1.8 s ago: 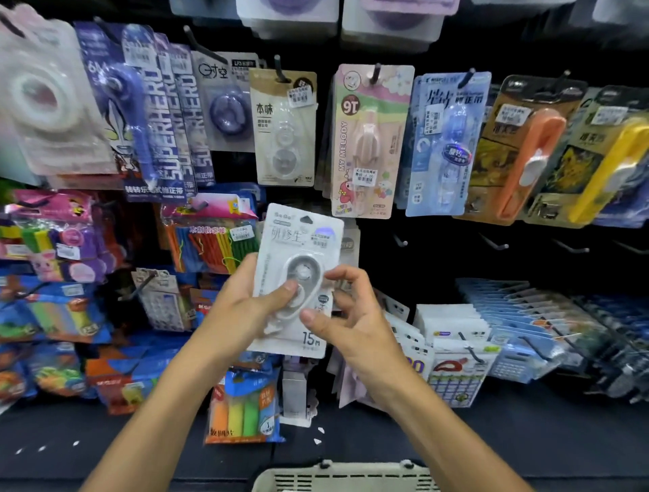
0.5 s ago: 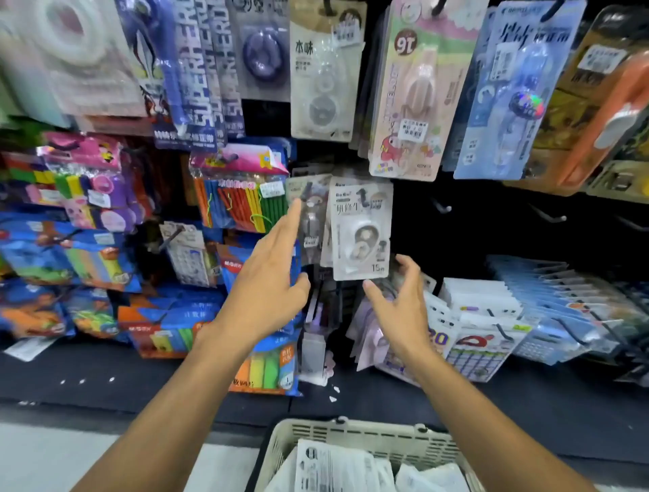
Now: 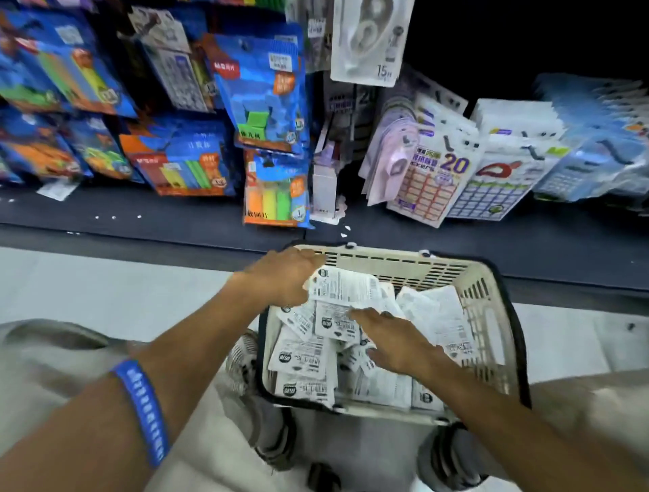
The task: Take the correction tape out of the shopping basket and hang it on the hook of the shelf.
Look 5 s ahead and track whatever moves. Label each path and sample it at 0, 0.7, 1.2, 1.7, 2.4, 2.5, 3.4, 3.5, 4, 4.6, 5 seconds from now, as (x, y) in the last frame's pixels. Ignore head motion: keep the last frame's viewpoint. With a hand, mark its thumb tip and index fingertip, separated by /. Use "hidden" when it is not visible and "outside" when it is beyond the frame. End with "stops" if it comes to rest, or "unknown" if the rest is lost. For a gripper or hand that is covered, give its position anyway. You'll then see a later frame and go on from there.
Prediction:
white correction tape pack: hidden hidden hidden hidden (406, 211) (402, 226) (344, 243) (351, 242) (354, 235) (331, 232) (315, 247)
white correction tape pack: hidden hidden hidden (338, 277) (338, 245) (337, 233) (328, 187) (331, 187) (337, 184) (334, 161) (327, 190)
left hand: (304, 290)/(325, 251) (313, 270)/(320, 240) (306, 272)/(313, 245) (312, 249)/(311, 243) (342, 255)/(340, 240) (346, 238)/(342, 233) (355, 239)/(346, 215) (362, 237)/(342, 205) (367, 231)/(338, 199) (348, 232)/(324, 206) (335, 253)/(311, 227)
right hand: (372, 347)/(346, 311) (310, 334)/(303, 306) (326, 370)/(310, 336) (347, 275)/(339, 277) (425, 199)/(412, 193) (412, 203)/(396, 203) (362, 211)/(364, 225) (371, 210)/(368, 224) (384, 201)/(363, 204) (355, 258)/(343, 245) (372, 302)/(371, 295)

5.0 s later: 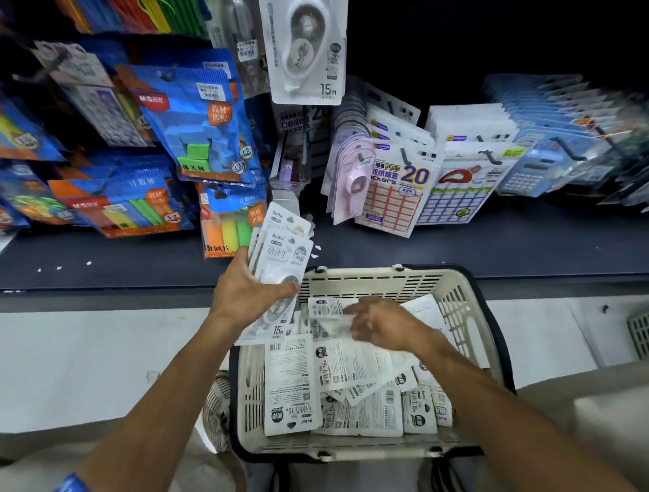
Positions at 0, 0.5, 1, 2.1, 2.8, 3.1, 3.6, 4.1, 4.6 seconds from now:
white correction tape pack: (335, 327) (309, 291) (300, 287) (377, 115) (308, 40) outside hidden hidden hidden
white correction tape pack: hidden hidden hidden outside outside (179, 24) outside (313, 41) outside
white correction tape pack: (278, 284) (276, 256) (264, 243) outside outside outside outside outside (181, 12)
white correction tape pack: (284, 220) (291, 227) (297, 215) outside outside outside outside outside outside
left hand: (301, 288)/(272, 261) (300, 280)/(303, 270) (307, 291)/(290, 256) (220, 38)/outside (151, 1)/outside (195, 20)/outside outside outside outside
right hand: (349, 330)/(347, 321) (330, 244)/(327, 246) (341, 236)/(342, 244) (417, 128)/(401, 148) (336, 76)/(334, 90) (281, 38)/(308, 18) (221, 45)/(240, 17) (318, 35)/outside (242, 28)/outside

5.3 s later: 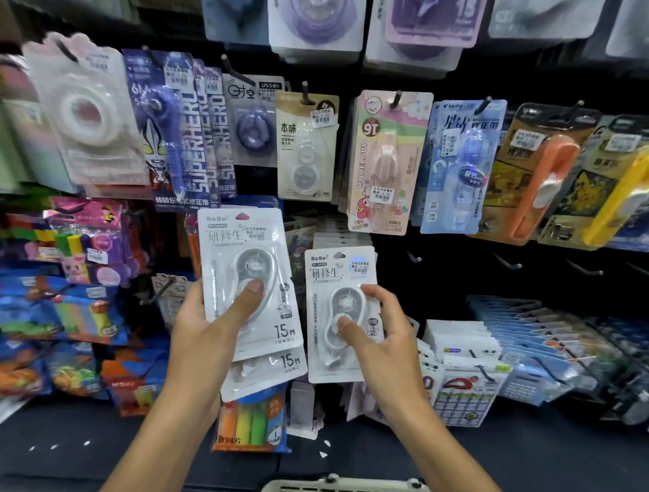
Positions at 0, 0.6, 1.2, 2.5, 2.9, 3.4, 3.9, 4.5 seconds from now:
white correction tape pack: (342, 314) (344, 312) (364, 292) hidden hidden hidden hidden hidden
white correction tape pack: (250, 282) (255, 282) (301, 296) (336, 283) (333, 292) stops
white correction tape pack: (264, 373) (264, 376) (295, 390) (391, 335) (400, 309) (406, 319) (415, 318) (387, 257)
left hand: (257, 288)/(244, 267) (262, 289)/(250, 267) (324, 311)/(303, 288) (388, 303)/(376, 284) (369, 325)/(354, 273) (359, 324)/(347, 281) (361, 331)/(351, 281) (344, 359)/(331, 314)
right hand: (340, 318)/(357, 290) (339, 310)/(359, 287) (352, 321)/(371, 291) (401, 348)/(412, 310) (422, 315)/(420, 305) (434, 324)/(425, 318) (444, 313)/(440, 318) (403, 427)/(404, 412)

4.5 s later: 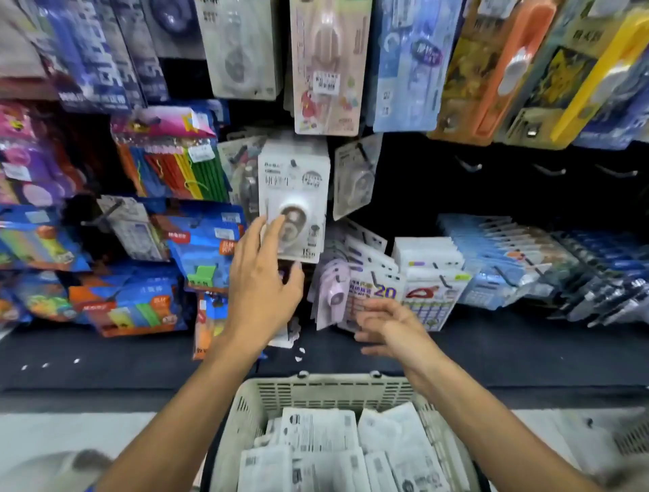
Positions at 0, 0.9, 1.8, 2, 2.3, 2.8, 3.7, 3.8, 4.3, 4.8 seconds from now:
white correction tape pack: hidden (320, 484) (377, 441) (381, 389) (346, 365) (326, 323) (342, 249) (348, 245) (390, 341) (357, 246)
white correction tape pack: hidden hidden hidden hidden hidden hidden (338, 333) (342, 321) (343, 280) (290, 243)
white correction tape pack: hidden hidden hidden hidden hidden hidden (287, 350) (287, 349) (303, 375) (244, 223)
left hand: (296, 270)/(283, 227) (289, 483)/(295, 455) (306, 458)/(299, 461) (334, 395)/(337, 436) (316, 315)/(362, 333) (344, 314)/(330, 288) (345, 284)/(321, 247) (343, 291)/(325, 253) (367, 322)/(365, 279) (323, 247)/(291, 218)
right hand: (357, 331)/(359, 318) (323, 477)/(343, 469) (386, 438)/(394, 414) (391, 387)/(406, 361) (373, 386)/(348, 369) (348, 335)/(354, 297) (384, 288)/(376, 277) (413, 251)/(399, 248) (379, 265)/(407, 261) (368, 255)/(363, 242)

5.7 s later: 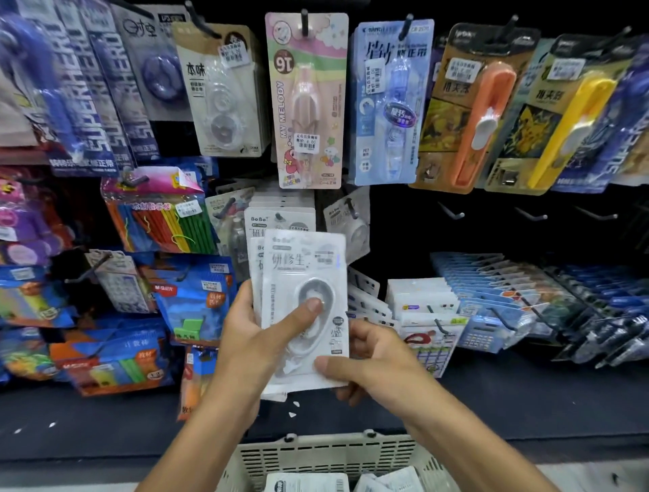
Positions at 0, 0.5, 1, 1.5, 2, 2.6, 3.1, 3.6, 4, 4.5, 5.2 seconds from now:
white correction tape pack: (302, 309) (357, 274) (347, 226) hidden hidden hidden hidden hidden hidden hidden hidden
white correction tape pack: (256, 269) (267, 293) (286, 294) (361, 281) (348, 235) stops
white correction tape pack: hidden hidden hidden hidden hidden outside outside outside outside outside (406, 413)
white correction tape pack: hidden hidden hidden hidden hidden outside outside outside (300, 480) (343, 363) (333, 359)
left hand: (317, 312)/(290, 275) (264, 279)/(255, 259) (283, 273)/(282, 258) (302, 291)/(290, 254) (293, 299)/(287, 262) outside outside/(270, 480) outside/(263, 477) outside/(275, 460) (333, 428)/(317, 354) (345, 369)/(355, 360)
right hand: (313, 362)/(317, 339) (379, 313)/(368, 308) (314, 352)/(313, 328) (381, 311)/(369, 313) (370, 332)/(384, 301) outside outside outside outside outside/(379, 439) (388, 399)/(386, 366)

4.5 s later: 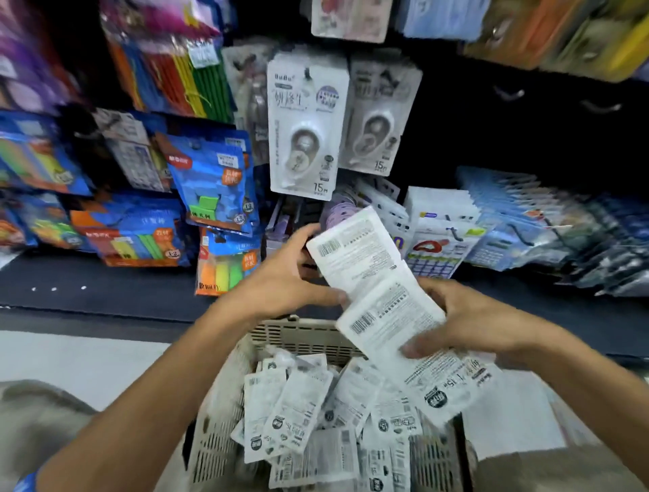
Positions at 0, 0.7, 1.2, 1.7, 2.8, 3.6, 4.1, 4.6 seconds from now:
white correction tape pack: (416, 343) (431, 263) (390, 245) (415, 196) (402, 126) hidden hidden hidden
white correction tape pack: hidden (369, 234) (340, 221) (364, 255) (285, 170) (383, 155) (382, 123) hidden
white correction tape pack: (355, 254) (346, 248) (338, 254) (328, 261) (203, 143) (282, 172) (305, 149) (380, 158)
left hand: (344, 297)/(334, 235) (362, 246)/(373, 241) (378, 286)/(359, 214) (337, 231)/(288, 158) (262, 156)/(234, 127) (306, 152)/(285, 122) (322, 130)/(309, 99) (351, 155)/(340, 128)
right hand: (406, 361)/(386, 309) (403, 272)/(403, 249) (443, 218)/(387, 226) (415, 264)/(390, 231) (405, 171)/(404, 172) (407, 181)/(403, 178) (390, 181)/(408, 167) (385, 159)/(386, 148)

